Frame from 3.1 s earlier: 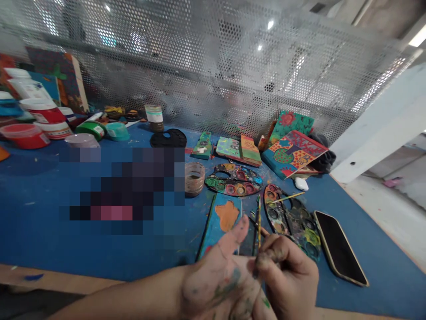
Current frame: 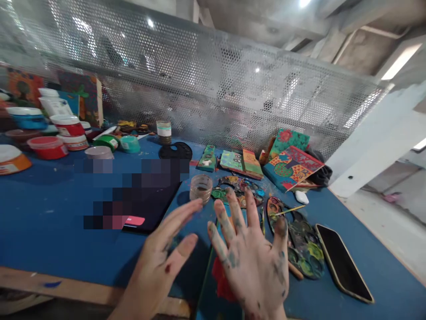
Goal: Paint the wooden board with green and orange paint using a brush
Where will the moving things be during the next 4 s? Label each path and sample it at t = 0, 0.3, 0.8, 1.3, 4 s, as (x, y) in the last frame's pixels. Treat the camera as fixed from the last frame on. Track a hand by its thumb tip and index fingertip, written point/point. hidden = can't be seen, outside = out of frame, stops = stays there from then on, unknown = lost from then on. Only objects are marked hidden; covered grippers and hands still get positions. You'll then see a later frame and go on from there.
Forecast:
left hand: (193, 231)/(198, 205) (232, 256)/(225, 226) (256, 293)/(234, 217) outside/(231, 213) (247, 275)/(252, 237)
right hand: (279, 216)/(250, 188) (275, 224)/(255, 191) (284, 221)/(265, 184) (270, 217)/(250, 179) (225, 319)/outside

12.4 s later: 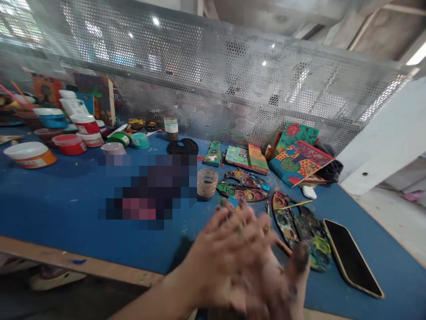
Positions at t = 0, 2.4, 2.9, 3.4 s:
thin yellow paint-stained paintbrush: (268, 215) (306, 183) (305, 181) (215, 163)
right hand: (290, 245)/(241, 205) (298, 177)/(300, 185) (301, 175)/(301, 181) (210, 160)/(214, 165)

